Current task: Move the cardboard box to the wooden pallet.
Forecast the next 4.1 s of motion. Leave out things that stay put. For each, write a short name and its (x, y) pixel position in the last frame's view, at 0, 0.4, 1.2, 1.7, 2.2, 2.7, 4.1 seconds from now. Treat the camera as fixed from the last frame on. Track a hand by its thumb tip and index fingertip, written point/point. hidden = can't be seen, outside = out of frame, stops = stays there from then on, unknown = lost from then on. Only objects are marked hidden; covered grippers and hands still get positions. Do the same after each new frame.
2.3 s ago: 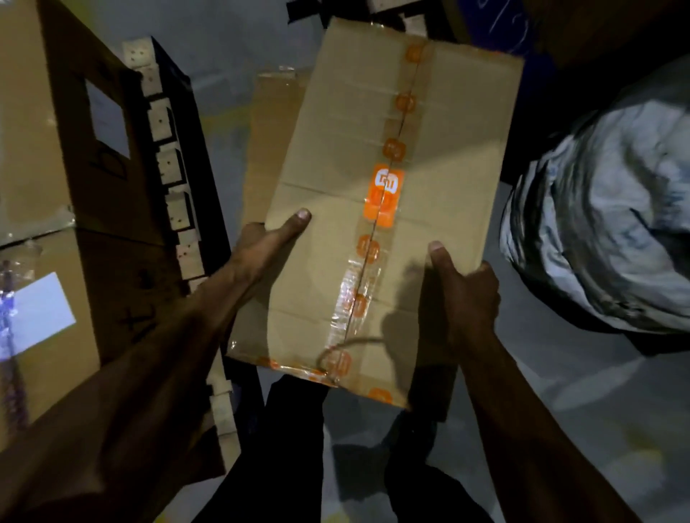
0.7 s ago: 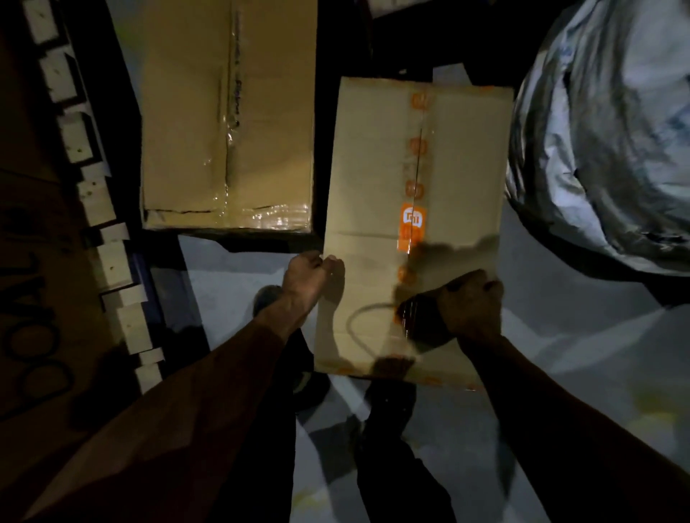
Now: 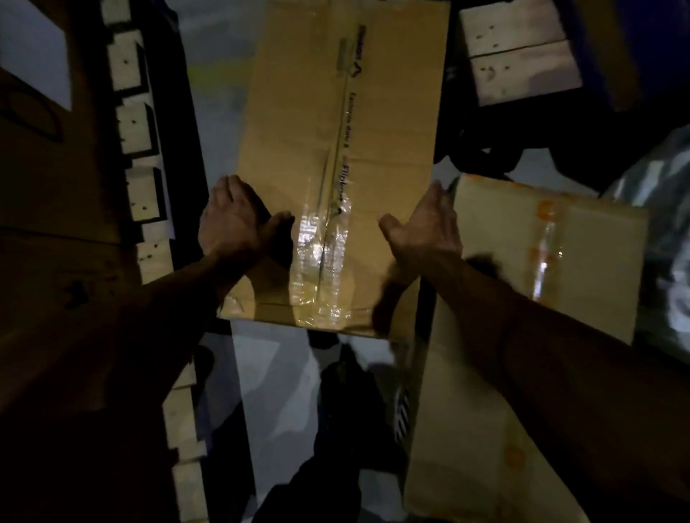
cardboard box with Flipkart tape: (340, 167) (343, 182) (304, 256) outside hidden hidden hidden
left hand: (289, 210)/(231, 176) (292, 193)/(255, 196) (173, 338)/(117, 380) unknown
right hand: (382, 209)/(440, 178) (378, 188)/(423, 189) (382, 301)/(433, 287) unknown

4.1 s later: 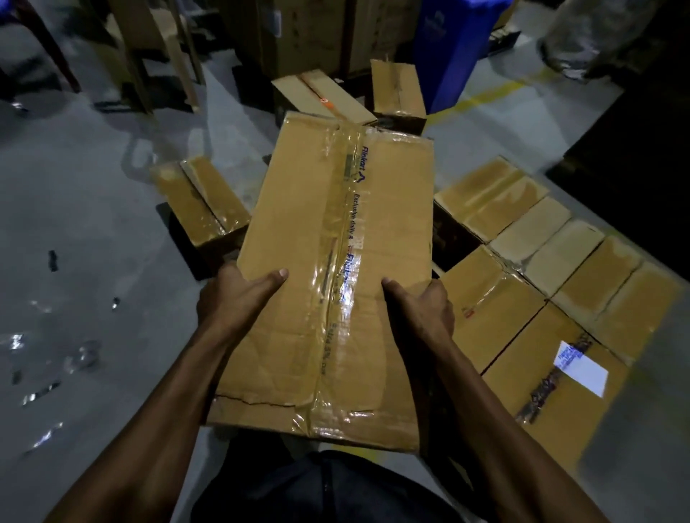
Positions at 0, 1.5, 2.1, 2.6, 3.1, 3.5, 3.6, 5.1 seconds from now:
cardboard box with Flipkart tape: (336, 278) (383, 179) (378, 202) (383, 250) (397, 253) (404, 254) stops
left hand: (285, 264)/(255, 265) (361, 128)/(344, 136) (359, 172)/(345, 172) (365, 226)/(353, 225) (373, 236)/(365, 233) (381, 238)/(370, 234) (381, 238)/(370, 234) (351, 265)/(357, 245)
right hand: (387, 273)/(415, 279) (412, 170)/(428, 199) (397, 208)/(408, 232) (401, 261)/(410, 280) (411, 264)/(420, 281) (417, 267)/(425, 283) (418, 267)/(426, 283) (388, 317)/(402, 306)

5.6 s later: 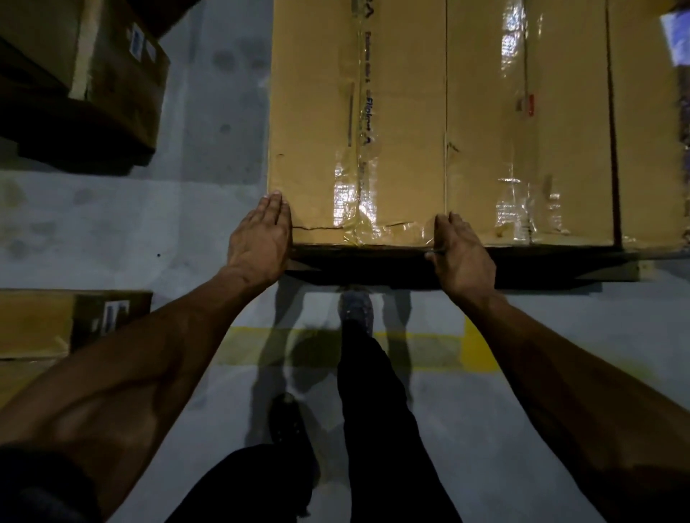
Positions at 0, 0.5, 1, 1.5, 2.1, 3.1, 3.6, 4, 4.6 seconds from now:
cardboard box with Flipkart tape: (358, 119) (357, 112) (363, 93) stops
cardboard box with torn top: (59, 334) (59, 334) (59, 334) (59, 334) (59, 334) (59, 334) (59, 334) (59, 334) (29, 335)
left hand: (286, 243)/(281, 194) (290, 247)/(282, 195) (227, 318)/(206, 307) outside outside outside outside outside outside
right hand: (431, 255)/(442, 216) (444, 252)/(441, 223) (342, 321)/(364, 290) outside/(254, 469) unknown

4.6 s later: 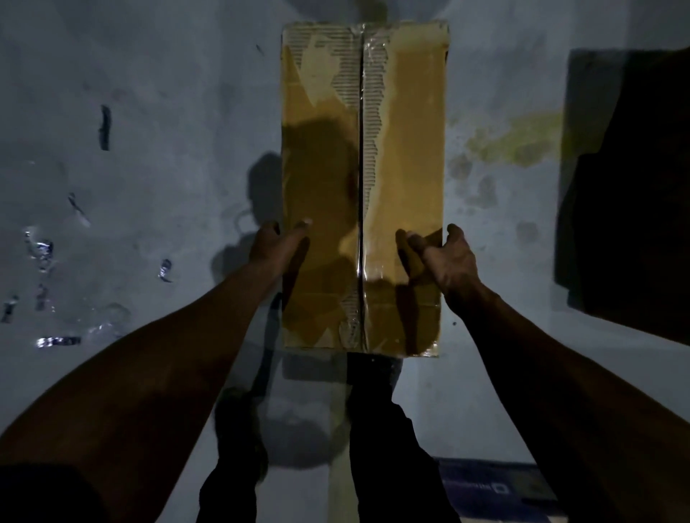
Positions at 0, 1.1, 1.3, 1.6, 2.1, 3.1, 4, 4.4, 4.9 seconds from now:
cardboard box with torn top: (362, 189) (409, 260) (429, 295) (452, 430) hidden hidden hidden hidden outside
left hand: (308, 217)/(279, 223) (350, 253)/(318, 271) (344, 297)/(297, 318) unknown
right hand: (408, 227)/(445, 227) (484, 291)/(511, 315) (550, 388)/(569, 406) unknown

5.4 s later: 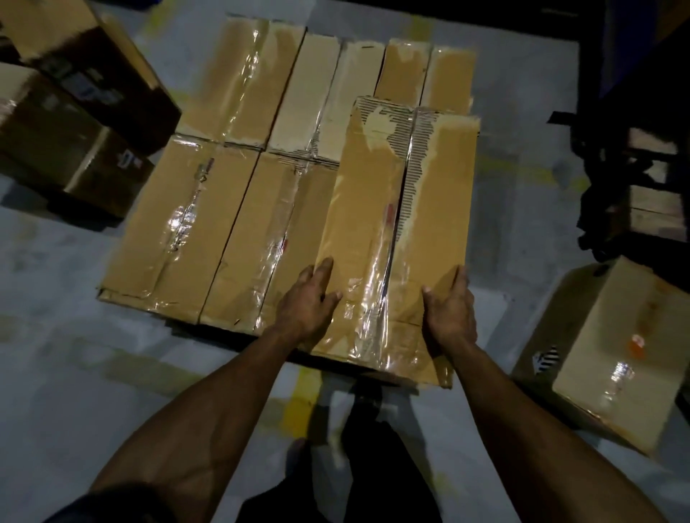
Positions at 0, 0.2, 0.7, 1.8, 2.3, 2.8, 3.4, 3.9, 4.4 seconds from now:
cardboard box with torn top: (397, 237) (400, 233) (402, 222) (399, 219) (399, 224) (406, 235) (412, 232) stops
left hand: (339, 289)/(326, 255) (330, 320)/(321, 282) (310, 355)/(311, 301) (301, 350)/(303, 301) (308, 352)/(308, 305) (326, 316)/(312, 302) stops
right hand: (429, 286)/(466, 266) (419, 321)/(449, 295) (384, 374)/(436, 325) (379, 369)/(431, 320) (382, 360)/(430, 323) (394, 336)/(451, 315) (393, 341)/(445, 321) (391, 344)/(444, 324) (394, 345)/(449, 327)

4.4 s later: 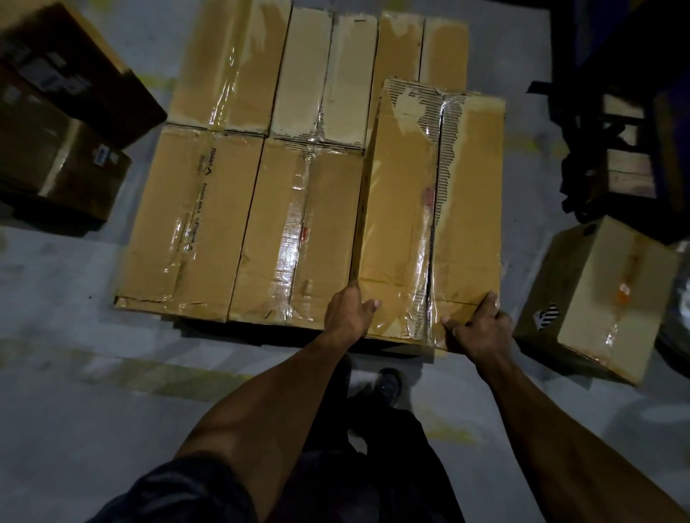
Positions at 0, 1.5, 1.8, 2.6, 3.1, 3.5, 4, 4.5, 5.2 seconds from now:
cardboard box with orange Mi tape: (599, 300) (599, 300) (599, 300) (599, 300) (599, 300) (599, 296) (590, 296) (613, 296) outside
cardboard box with torn top: (433, 213) (388, 216) stops
left hand: (378, 299)/(363, 289) (510, 377)/(492, 373) (648, 398)/(605, 371) outside/(678, 291) (662, 279)/(623, 278) (613, 275)/(587, 270) (603, 282)/(594, 283) (631, 281)/(607, 282) outside
right hand: (445, 317)/(492, 295) (594, 411)/(602, 390) outside outside outside (656, 300)/(672, 302) (638, 300)/(650, 306) (676, 296)/(688, 295) outside

